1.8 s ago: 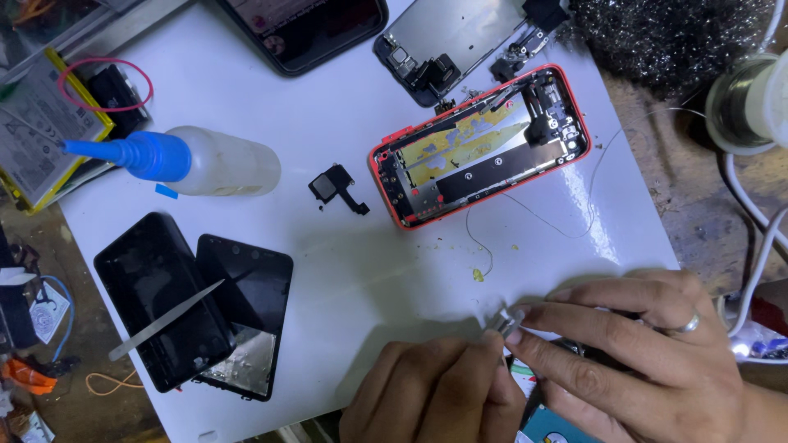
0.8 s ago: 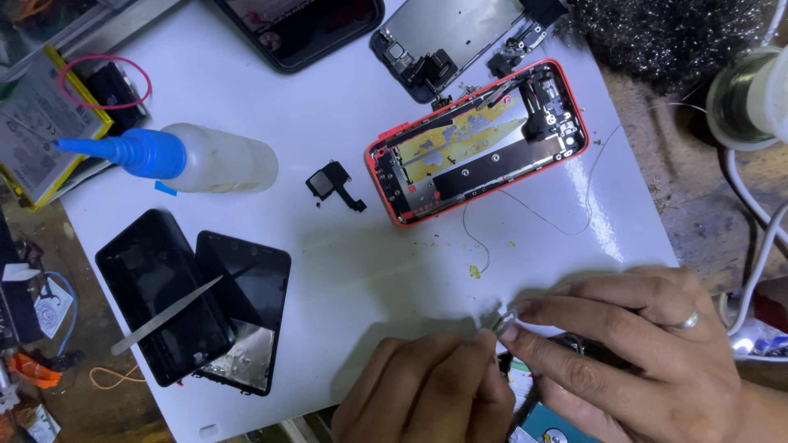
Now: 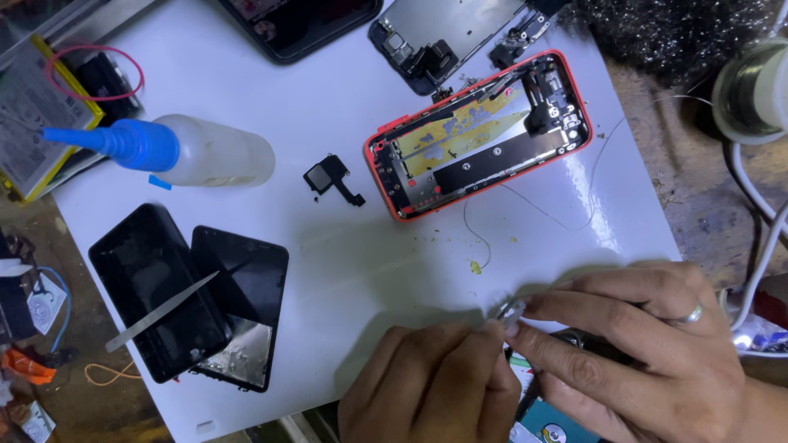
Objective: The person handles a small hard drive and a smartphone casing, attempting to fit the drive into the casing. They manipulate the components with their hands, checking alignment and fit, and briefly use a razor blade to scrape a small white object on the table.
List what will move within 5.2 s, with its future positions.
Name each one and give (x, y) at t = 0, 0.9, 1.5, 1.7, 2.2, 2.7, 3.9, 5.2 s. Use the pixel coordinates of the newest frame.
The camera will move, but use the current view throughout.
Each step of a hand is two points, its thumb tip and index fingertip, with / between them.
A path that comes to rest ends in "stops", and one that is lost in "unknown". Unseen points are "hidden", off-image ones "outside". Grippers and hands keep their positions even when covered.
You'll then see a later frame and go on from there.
small teal hard drive: (554, 425) (554, 425) (554, 425) (554, 425) (554, 425) (554, 425) outside outside
double-edge razor blade: (502, 313) (481, 335) (405, 325) stops
small white piece: (515, 308) (493, 325) (501, 338) (518, 355) (555, 364) hidden outside outside
left hand: (485, 340)/(489, 327) (461, 365)/(462, 351) (434, 369)/(422, 340) (489, 382)/(489, 344) (521, 404)/(518, 384) outside outside outside
right hand: (541, 360)/(518, 325) (537, 370)/(514, 333) (517, 363)/(528, 346) (518, 366)/(546, 356) (579, 384)/(611, 369) outside/(571, 410) outside outside

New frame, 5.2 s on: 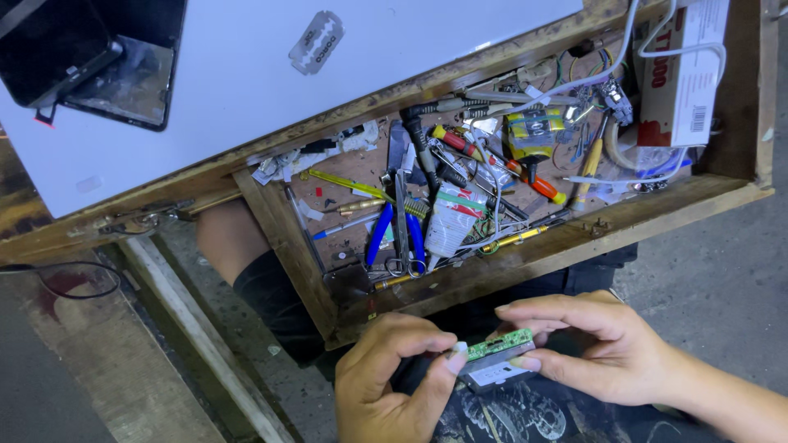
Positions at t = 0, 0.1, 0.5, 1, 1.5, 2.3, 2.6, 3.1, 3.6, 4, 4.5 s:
small teal hard drive: (497, 362) (500, 364) (505, 366) (514, 366) (502, 348) (527, 357) (535, 364) (558, 382) (547, 369) (535, 372) (516, 357)
small white piece: (461, 348) (462, 349) (458, 347) (428, 335) (466, 343) (504, 345) (511, 363) (529, 392) (519, 373) (518, 372) (505, 327)
left hand: (458, 351)/(444, 343) (458, 351)/(446, 342) (453, 351)/(444, 346) (428, 342)/(416, 335) (459, 354)/(450, 344) (492, 360)/(490, 344) (507, 375)/(492, 345) (519, 397)/(509, 374) (514, 379)/(501, 360) (511, 382)/(496, 350) (90, 155)/(24, 140)
right hand: (534, 363)/(511, 320) (527, 364)/(511, 332) (568, 339)/(519, 349) (536, 429)/(484, 333) (494, 371)/(501, 334) (522, 374)/(507, 342) (544, 384)/(522, 354) (558, 398)/(541, 373) (547, 383)/(534, 358) (548, 375)/(531, 360) (533, 332)/(516, 323)

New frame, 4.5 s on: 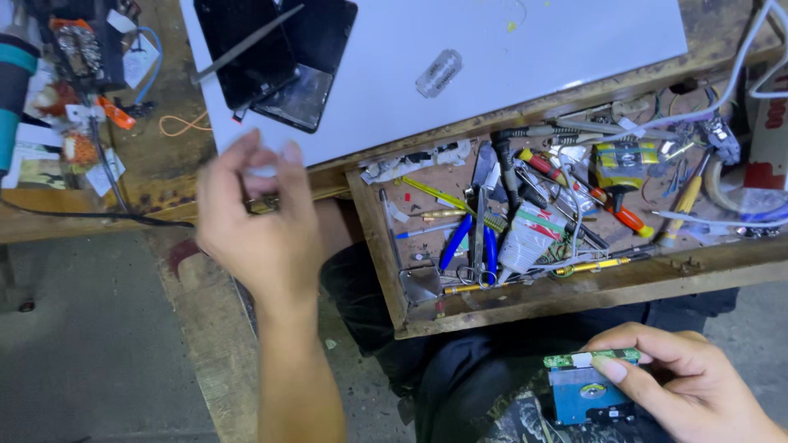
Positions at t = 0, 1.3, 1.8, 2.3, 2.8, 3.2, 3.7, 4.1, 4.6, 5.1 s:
small teal hard drive: (591, 388) (591, 386) (590, 386) (593, 384) (592, 384) (589, 383) (591, 384) (595, 381) (599, 374) (598, 370)
black plastic casing shell: (244, 47) (244, 47) (216, 57) (206, 50) (179, 23) (132, 21) (205, 41) (330, 155) (463, 278) (499, 282)
black casing cover with silver foil: (308, 64) (316, 62) (319, 87) stops
small white piece: (581, 359) (579, 355) (578, 354) (580, 351) (579, 351) (576, 350) (578, 348) (580, 353) (587, 350) (588, 333)
metal tweezers: (246, 44) (246, 44) (246, 44) (193, 70) (247, 126) (287, 167) stops
left hand: (295, 149)/(264, 135) (350, 147)/(313, 125) (290, 125)/(251, 108) (235, 109)/(200, 105) (149, 84)/(152, 85) (105, 90)/(119, 96) (169, 97)/(183, 93) unknown
right hand: (612, 369)/(594, 357) (608, 365)/(591, 355) (605, 364)/(588, 348) (608, 370)/(592, 349) (606, 373)/(591, 347) (600, 378)/(586, 348) (598, 378)/(583, 344) (598, 379)/(586, 359) (608, 375)/(594, 354) (610, 361)/(592, 339)

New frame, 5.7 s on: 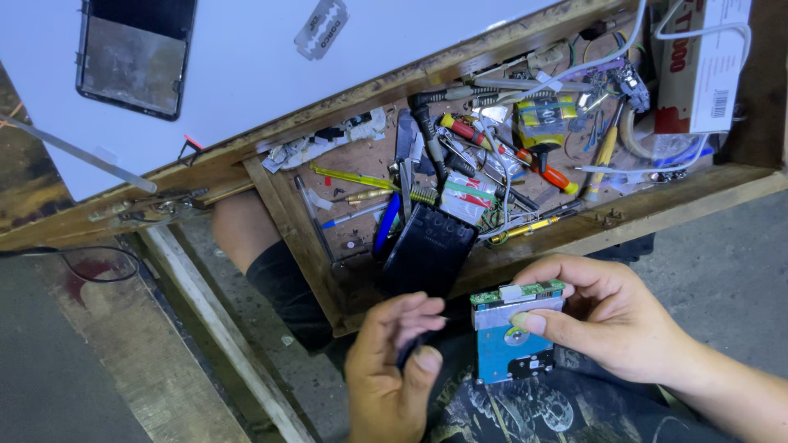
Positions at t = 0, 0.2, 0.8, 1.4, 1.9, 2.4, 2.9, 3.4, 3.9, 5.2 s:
small teal hard drive: (516, 332) (493, 317) (354, 358) (355, 342) (360, 334) (372, 337) (366, 329) (363, 306) (360, 282) (367, 276)
black plastic casing shell: (427, 253) (427, 253) (410, 270) (454, 273) (472, 259) (487, 230) (513, 203) (500, 227) (479, 282) (491, 296)
small white piece: (511, 293) (495, 276) (339, 327) (336, 306) (339, 290) (353, 286) (346, 272) (340, 248) hidden hidden
left hand: (439, 343)/(417, 294) (466, 360)/(451, 311) (352, 387)/(340, 360) (351, 375)/(340, 344) (355, 368)/(346, 337) (362, 372)/(354, 298) (334, 358)/(350, 291) (315, 335)/(352, 287) (308, 311)/(364, 264) (320, 311)/(363, 256)
right hand: (532, 323)/(514, 293) (516, 311)/(502, 278) (439, 305)/(394, 239) (431, 282)/(449, 248) (455, 222)/(435, 209) (502, 195)/(441, 194) (579, 120)/(485, 120) (564, 146)/(463, 149) (450, 331)/(430, 264) (450, 343)/(450, 303)

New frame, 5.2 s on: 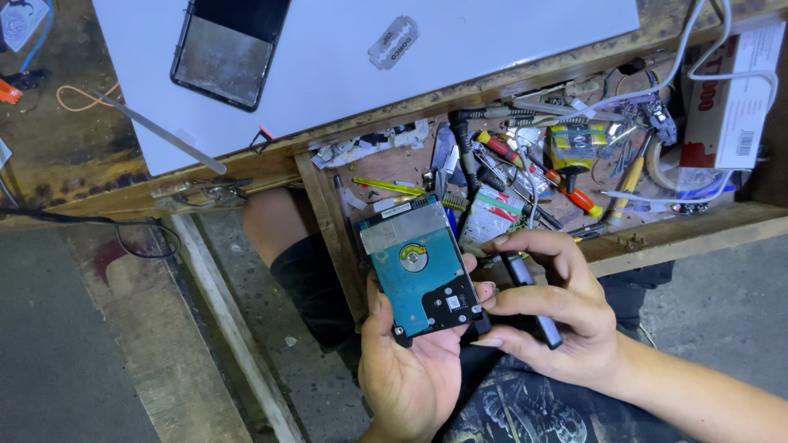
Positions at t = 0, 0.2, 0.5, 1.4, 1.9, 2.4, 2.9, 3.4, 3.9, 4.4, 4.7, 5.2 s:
small teal hard drive: (417, 268) (418, 269) (420, 268) (429, 275) (415, 277) (418, 271) (414, 269) (458, 275) (486, 283) (505, 296) (513, 293) (518, 293)
black plastic casing shell: (531, 299) (532, 302) (536, 304) (544, 304) (529, 311) (527, 301) (531, 294) (526, 275) (538, 278) (560, 278) (557, 276) (541, 275)
small white piece: hidden hidden hidden hidden hidden hidden hidden hidden (490, 288) (519, 268) (534, 264) (546, 263)
left hand: (372, 296)/(413, 250) (376, 300)/(408, 249) (380, 301)/(412, 251) (385, 304)/(413, 251) (373, 307)/(402, 255) (371, 303)/(423, 253) (373, 296)/(431, 255) (464, 319)/(446, 257) (503, 331)/(465, 264) (518, 354)/(483, 280) (529, 343)/(491, 275) (539, 339)/(500, 277)
right hand: (490, 339)/(494, 300) (492, 335)/(497, 299) (492, 331)/(502, 296) (500, 336)/(508, 304) (486, 340)/(494, 315) (490, 326)/(493, 301) (551, 294)/(508, 242) (603, 201)/(503, 201) (622, 221)/(509, 212) (658, 259)/(523, 217) (631, 244)/(514, 216) (623, 237)/(505, 222)

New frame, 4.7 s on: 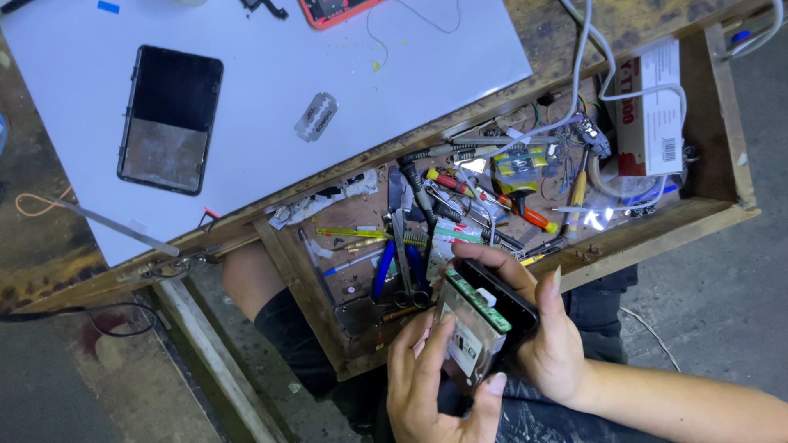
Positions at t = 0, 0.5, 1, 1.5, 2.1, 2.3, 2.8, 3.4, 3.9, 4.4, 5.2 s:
small teal hard drive: (469, 329) (471, 329) (468, 330) (467, 330) (448, 333) (432, 332) (437, 332) (464, 338) (459, 351) (468, 355) (458, 354)
black plastic casing shell: (505, 308) (492, 307) (492, 311) (488, 311) (497, 313) (496, 309) (497, 300) (496, 295) (492, 301) (493, 292) (482, 293)
small white piece: (485, 297) (493, 296) (487, 293) (489, 292) (467, 297) (448, 290) (454, 291) (481, 302) (462, 301) (469, 302) (461, 304)
left hand: (492, 375)/(444, 315) (499, 372)/(449, 318) (499, 374)/(445, 321) (503, 374)/(450, 324) (484, 378)/(427, 331) (472, 374)/(414, 332) (476, 373)/(416, 326) (484, 393)/(442, 326) (409, 368)/(441, 324) (420, 364)/(447, 335) (501, 379)/(417, 318)
right hand: (560, 272)/(462, 250) (556, 264)/(456, 256) (556, 259)/(453, 262) (551, 258)/(452, 261) (562, 230)/(452, 250) (556, 219)/(451, 250) (570, 212)/(454, 252) (560, 219)/(454, 254) (552, 231)/(444, 272) (557, 230)/(449, 268) (544, 230)/(443, 263)

